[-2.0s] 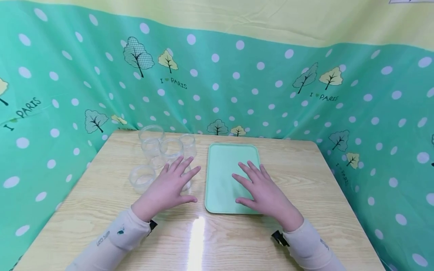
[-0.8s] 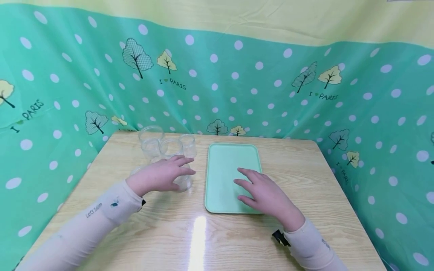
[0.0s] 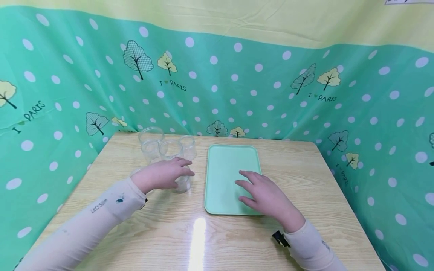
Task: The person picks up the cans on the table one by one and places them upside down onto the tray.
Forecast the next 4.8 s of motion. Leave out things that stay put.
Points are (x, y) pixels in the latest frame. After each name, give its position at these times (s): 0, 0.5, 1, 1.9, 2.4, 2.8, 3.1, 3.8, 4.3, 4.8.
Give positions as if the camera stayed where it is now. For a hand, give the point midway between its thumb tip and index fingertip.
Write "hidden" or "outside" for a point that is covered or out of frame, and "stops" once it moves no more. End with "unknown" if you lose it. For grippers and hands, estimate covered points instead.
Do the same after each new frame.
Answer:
clear plastic jar: (180, 180) (181, 180) (188, 182) (195, 179) (201, 179) (205, 180) (206, 180) (204, 174) (209, 176) (214, 180)
left hand: (181, 182) (180, 182) (184, 184) (188, 179) (193, 178) (197, 180) (197, 180) (195, 175) (197, 176) (201, 179)
right hand: (235, 192) (237, 191) (238, 190) (239, 185) (240, 183) (241, 183) (241, 182) (239, 180) (237, 182) (236, 183)

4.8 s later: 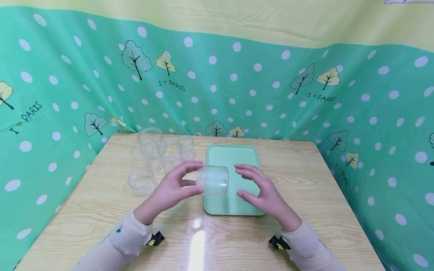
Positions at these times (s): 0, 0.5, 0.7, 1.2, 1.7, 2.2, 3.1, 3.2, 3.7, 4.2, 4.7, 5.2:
clear plastic jar: (213, 181) (217, 185) (218, 185) (219, 185) (219, 185) (219, 185) (219, 186) (218, 186) (220, 180) (227, 166) (233, 156) (235, 147)
right hand: (235, 183) (233, 182) (232, 183) (230, 187) (229, 188) (227, 189) (227, 189) (227, 190) (229, 184) (234, 167) (236, 154) (234, 144)

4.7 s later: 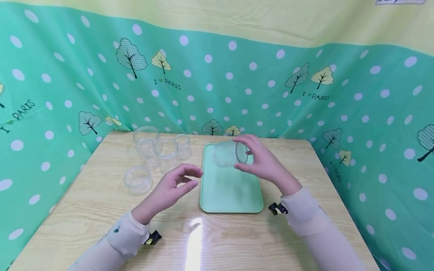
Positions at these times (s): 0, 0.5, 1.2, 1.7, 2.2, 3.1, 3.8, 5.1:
clear plastic jar: (229, 154) (231, 146) (235, 141) (237, 141) (237, 143) (240, 147) stops
left hand: (195, 178) (196, 180) (202, 192) (205, 199) (205, 200) (205, 201) stops
right hand: (232, 153) (230, 143) (232, 138) (233, 138) (234, 139) (235, 142) stops

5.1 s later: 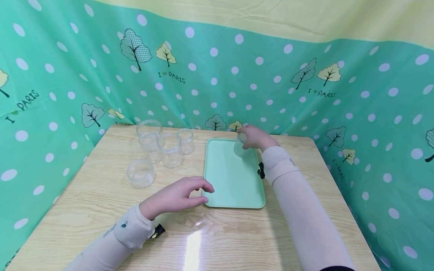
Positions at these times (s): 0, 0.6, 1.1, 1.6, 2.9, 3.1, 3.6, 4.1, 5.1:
left hand: (208, 199) (207, 199) (208, 199) (208, 199) (206, 196) (204, 194) stops
right hand: (238, 140) (237, 139) (237, 139) (237, 140) (238, 139) (238, 140) (235, 140) (235, 149) (240, 163)

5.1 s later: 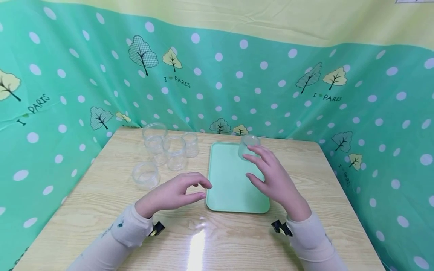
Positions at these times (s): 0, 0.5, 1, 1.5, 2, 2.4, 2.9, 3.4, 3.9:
left hand: (206, 194) (206, 195) (203, 193) (188, 181) (168, 173) (158, 172) (153, 173) stops
right hand: (244, 167) (244, 167) (245, 167) (247, 167) (247, 166) (247, 169) (245, 178) (246, 181) (247, 181)

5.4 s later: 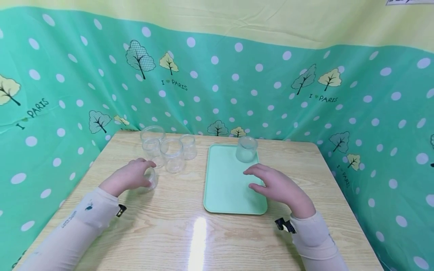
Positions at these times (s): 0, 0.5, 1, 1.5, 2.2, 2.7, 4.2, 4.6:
clear plastic jar: hidden (151, 178) (162, 176) (174, 173) (185, 170) (191, 170) (194, 169) (198, 169)
right hand: (245, 182) (246, 181) (248, 179) (249, 177) (249, 178) (248, 177) (244, 169) (244, 166)

